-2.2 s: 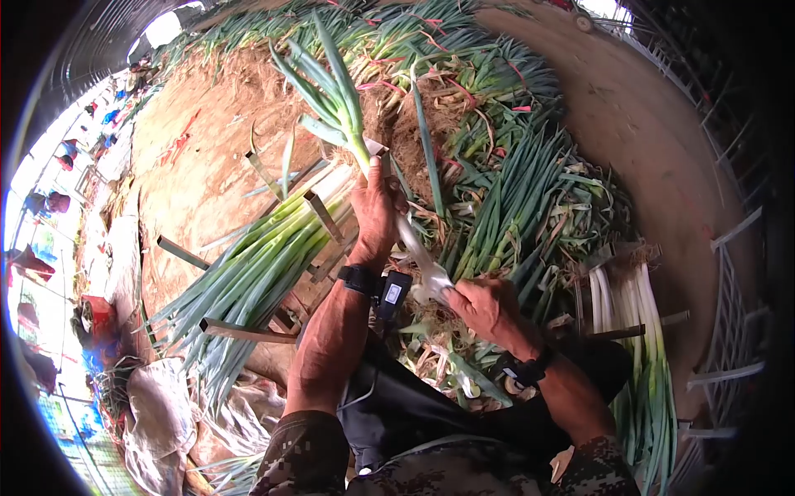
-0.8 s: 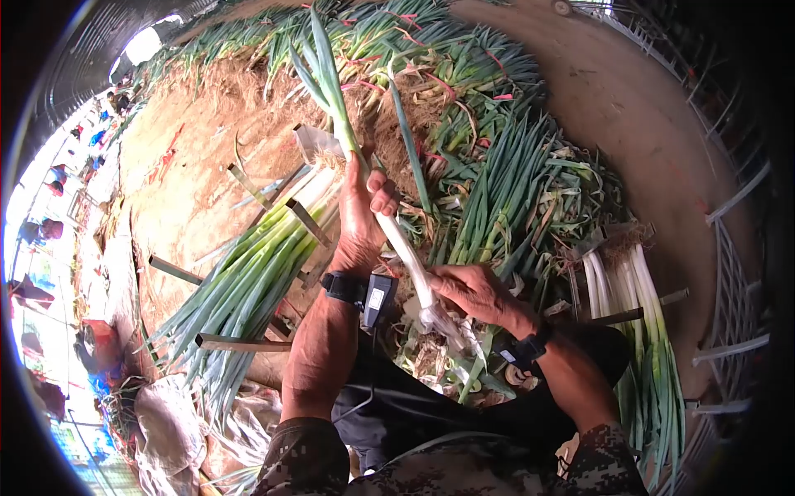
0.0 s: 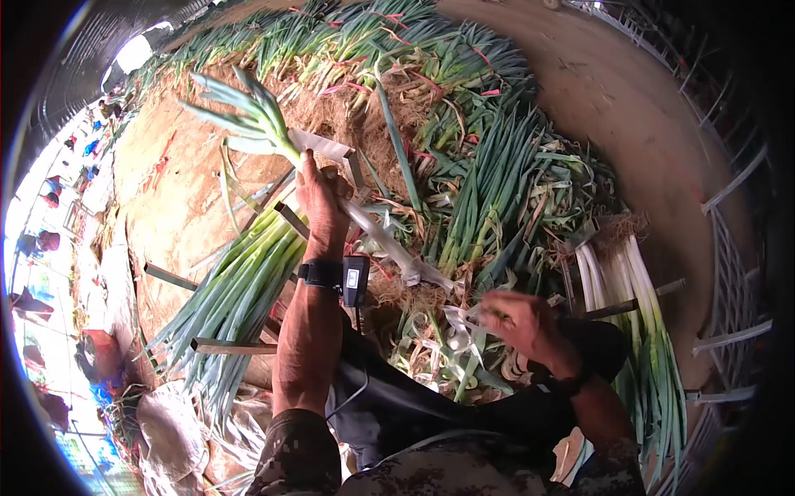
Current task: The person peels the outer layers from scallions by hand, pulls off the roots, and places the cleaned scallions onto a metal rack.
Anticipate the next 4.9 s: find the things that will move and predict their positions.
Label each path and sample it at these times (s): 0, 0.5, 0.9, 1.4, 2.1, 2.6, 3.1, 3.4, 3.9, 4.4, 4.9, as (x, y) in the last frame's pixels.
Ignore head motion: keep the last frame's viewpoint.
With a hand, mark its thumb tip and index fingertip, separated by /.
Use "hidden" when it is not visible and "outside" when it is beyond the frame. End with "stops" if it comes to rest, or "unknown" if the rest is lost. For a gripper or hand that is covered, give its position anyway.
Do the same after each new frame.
scallion with a long white stem: (307, 170) (329, 168) (304, 164) (321, 155) (305, 162) (302, 152) (376, 156) (396, 167) (412, 192) (439, 246) (454, 280)
left hand: (305, 156)/(316, 153) (330, 153)/(340, 155) (298, 154)/(310, 143) (307, 156)/(334, 137) (291, 162)/(320, 134) (287, 156)/(325, 136) (391, 170)/(401, 170) (391, 173)/(410, 183) (385, 175)/(404, 186) (327, 176)/(340, 177) (315, 188)/(328, 195)
right hand: (482, 321)/(485, 297) (423, 303)/(430, 301) (464, 323)/(465, 308) (430, 271)/(430, 266) (467, 280)/(471, 278) (416, 302)/(422, 288) (433, 278)/(442, 255) (448, 293)/(448, 292) (446, 301)/(448, 287) (476, 352)/(469, 330) (494, 385)/(486, 364)

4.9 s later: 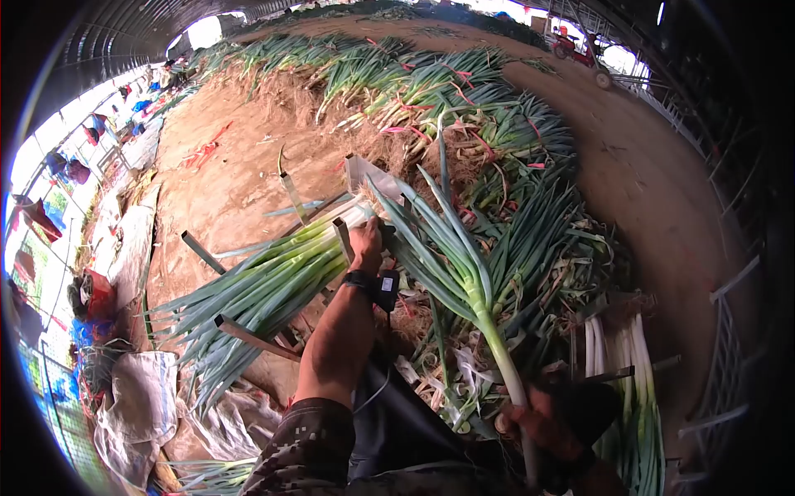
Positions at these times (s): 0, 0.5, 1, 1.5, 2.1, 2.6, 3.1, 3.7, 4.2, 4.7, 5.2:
scallion with a long white stem: (484, 320) (507, 291) (426, 230) (203, 224) (263, 225) (279, 225) (280, 234) (315, 214) hidden hidden hidden
left hand: (376, 214)/(384, 225) (491, 307)/(517, 278) (403, 221)/(424, 200) (192, 241)/(197, 223) (258, 234)/(259, 231) (277, 229)/(277, 226) (280, 238)/(284, 232) (294, 170)/(295, 173) (481, 263)/(483, 270) (460, 327)/(454, 324) (490, 283)/(485, 284)
right hand: (510, 409)/(502, 393) (519, 381)/(513, 365) (462, 418)/(457, 374) (451, 354)/(444, 344) (448, 347)/(446, 347) (445, 347)/(446, 350) (433, 344)/(436, 346) (472, 304)/(471, 301) (571, 269)/(559, 265) (591, 286)/(581, 281) (583, 279)/(571, 275)

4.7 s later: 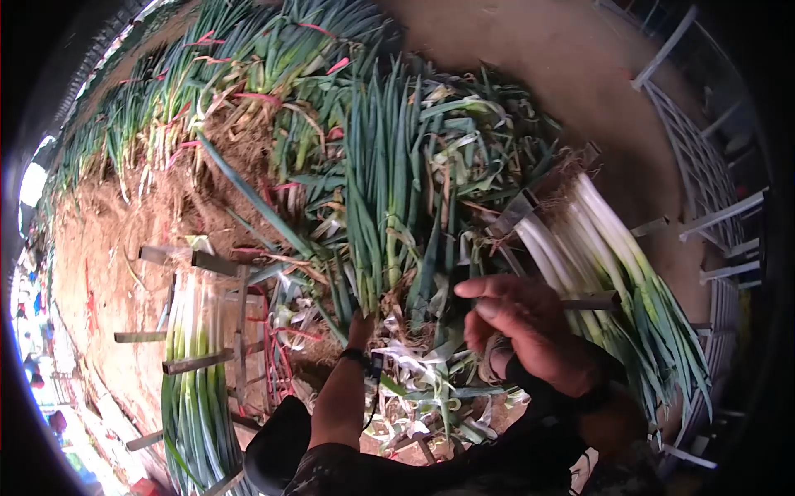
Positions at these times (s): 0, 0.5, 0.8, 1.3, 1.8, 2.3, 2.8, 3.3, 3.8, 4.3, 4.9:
scallion with long green leaves: (365, 258) (336, 277) (271, 413) outside outside outside outside (145, 484) outside (147, 489) hidden
left hand: (374, 311)/(367, 307) (348, 292)/(346, 291) (298, 304)/(308, 308) (377, 399)/(368, 367) (334, 337)/(329, 334) (353, 373)/(351, 333) (288, 374)/(293, 350) (175, 351)/(208, 332) (164, 392)/(197, 355) (212, 393)/(238, 370) (260, 389)/(271, 370)
right hand: (483, 305)/(461, 291) (452, 332)/(425, 319) (406, 335)/(387, 324) (374, 297)/(370, 288) (421, 323)/(397, 293) (379, 338)/(370, 318) (319, 377)/(323, 363) (364, 396)/(366, 383) (320, 425)/(316, 406) (320, 411)/(315, 395) (305, 450)/(288, 440)

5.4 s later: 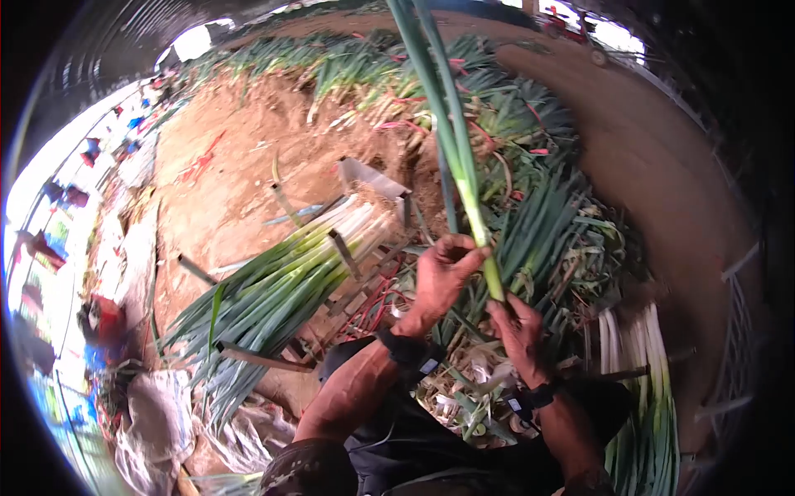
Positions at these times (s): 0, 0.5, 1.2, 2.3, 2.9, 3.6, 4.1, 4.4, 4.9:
scallion with long green leaves: (468, 198) (464, 206) (456, 228) (447, 219) (396, 205) (390, 204) (385, 205) (352, 208) (347, 218)
left hand: (483, 251)/(478, 246) (483, 268)/(480, 265) (469, 237)/(471, 241) (462, 226)/(456, 229) (393, 198)/(408, 203) (383, 196)/(400, 202) (380, 195)/(397, 198) (332, 192)/(356, 197) (323, 198)/(344, 199)
right hand: (494, 304)/(491, 299) (494, 304)/(494, 292) (500, 294)/(503, 274) (478, 311)/(476, 296) (473, 354)/(470, 343) (469, 353)/(474, 341) (449, 365)/(462, 368) (479, 425)/(486, 424) (456, 351)/(468, 343)

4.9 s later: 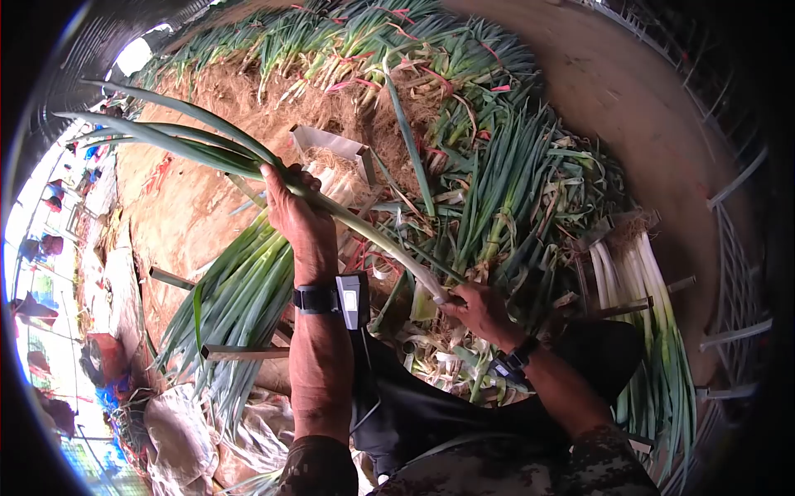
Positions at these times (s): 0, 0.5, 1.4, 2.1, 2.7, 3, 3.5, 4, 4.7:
scallion with long green leaves: (296, 186) (307, 182) (277, 173) (298, 185) (279, 194) (283, 202) (282, 202) (291, 198) (277, 206)
left hand: (263, 170)/(288, 165) (307, 175)/(327, 178) (264, 170)/(286, 150) (265, 167)/(295, 147) (254, 170)/(278, 147) (256, 172)/(279, 150) (248, 175)/(288, 150) (257, 181)/(288, 151) (249, 186)/(270, 161)
right hand: (444, 307)/(455, 296) (435, 312)/(446, 308) (479, 309)/(475, 291) (457, 315)/(461, 307) (475, 326)/(477, 309) (454, 317)/(453, 306) (510, 340)/(505, 329) (435, 295)/(436, 286) (469, 264)/(461, 265)

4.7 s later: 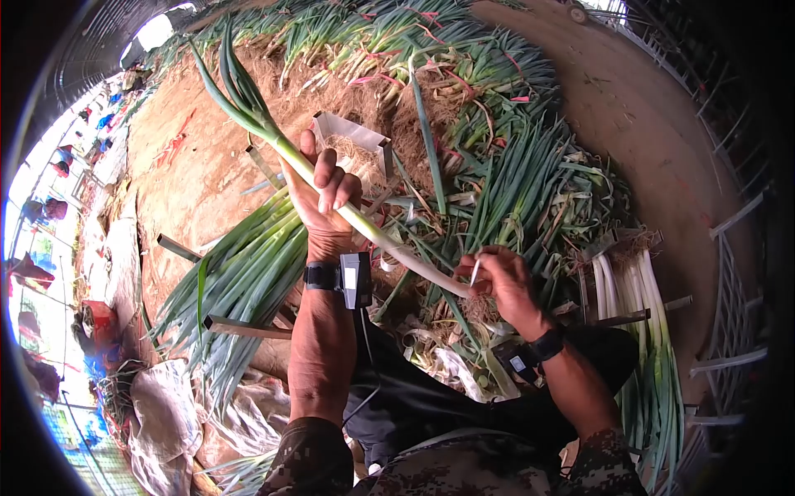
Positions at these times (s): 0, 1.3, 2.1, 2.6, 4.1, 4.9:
scallion with long green leaves: (311, 176) (357, 154) (352, 159) (338, 164) (338, 152) (347, 149)
left hand: (283, 155)/(311, 132) (339, 146)/(387, 132) (333, 146)/(378, 130) (307, 150)/(353, 129) (331, 146)/(346, 143) (343, 146)/(345, 139)
right hand: (484, 253)/(477, 254) (459, 232)/(454, 237) (438, 271)/(442, 258) (484, 259)/(484, 258) (446, 264)/(451, 257) (442, 272)/(448, 263)

